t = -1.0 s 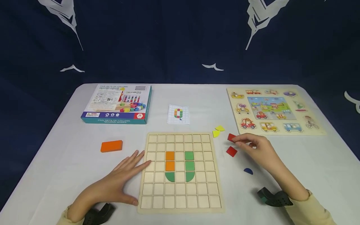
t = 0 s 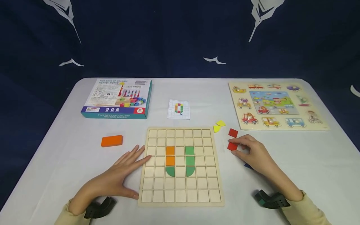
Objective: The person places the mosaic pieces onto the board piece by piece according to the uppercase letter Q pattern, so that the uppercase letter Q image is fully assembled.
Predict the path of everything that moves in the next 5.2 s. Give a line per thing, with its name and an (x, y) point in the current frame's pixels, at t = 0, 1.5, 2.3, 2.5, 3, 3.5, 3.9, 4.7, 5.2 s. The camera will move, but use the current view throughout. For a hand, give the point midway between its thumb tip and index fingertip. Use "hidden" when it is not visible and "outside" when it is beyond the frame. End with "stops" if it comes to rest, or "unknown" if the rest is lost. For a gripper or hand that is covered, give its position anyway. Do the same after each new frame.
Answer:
red square tile: (232, 146) (187, 154) (180, 170) stops
red square tile: (233, 133) (233, 133) (233, 133) (233, 133) (233, 133) (233, 133) (233, 134) (230, 136) (214, 126)
right hand: (235, 148) (190, 155) (183, 171) (183, 172) (190, 161) (235, 133) (235, 135) (235, 136) (218, 127)

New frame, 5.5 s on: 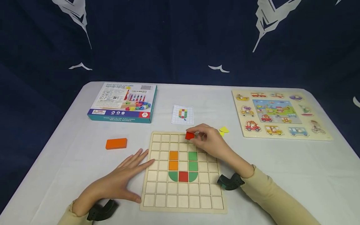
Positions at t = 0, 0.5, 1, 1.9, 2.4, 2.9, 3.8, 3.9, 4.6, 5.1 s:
red square tile: (190, 136) (184, 145) stops
yellow quarter-circle tile: (224, 129) (224, 129) (224, 129) (223, 130) (226, 133) (228, 135) (218, 129) (212, 129) (181, 137) (175, 142)
right hand: (193, 137) (187, 145) (187, 143) (228, 131) (230, 135) (231, 137) (221, 132) (215, 131) (184, 135) (180, 140)

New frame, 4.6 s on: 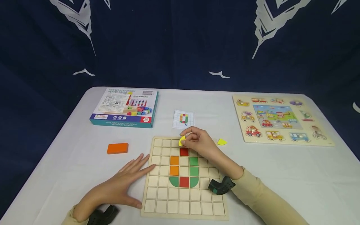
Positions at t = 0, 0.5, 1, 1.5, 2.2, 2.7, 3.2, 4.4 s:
yellow quarter-circle tile: (182, 141) (176, 146) (175, 149) stops
yellow quarter-circle tile: (222, 142) (222, 142) (222, 142) (222, 142) (222, 142) (222, 141) (222, 142) (219, 135)
right hand: (185, 140) (181, 144) (180, 147) (180, 149) (225, 136) (227, 141) (226, 143) (223, 134)

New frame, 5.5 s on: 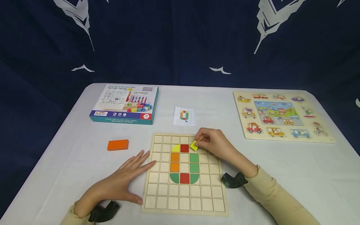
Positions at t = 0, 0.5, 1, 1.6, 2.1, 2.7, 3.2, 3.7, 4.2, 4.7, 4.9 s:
blue semicircle tile: (254, 175) (254, 175) (254, 175) (254, 175) (254, 175) (254, 175) (254, 175) (253, 175) (254, 176) (253, 169) (247, 168)
right hand: (199, 143) (197, 146) (198, 146) (193, 148) (194, 148) (216, 139) (257, 168) (257, 176) (259, 178) (258, 172) (252, 169)

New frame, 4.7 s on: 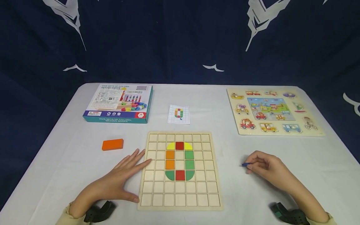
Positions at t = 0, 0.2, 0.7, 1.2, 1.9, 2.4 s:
blue semicircle tile: (247, 164) (241, 163) (206, 171) (192, 182) (189, 184) (189, 187)
right hand: (251, 167) (245, 165) (212, 172) (197, 183) (194, 188) (193, 190)

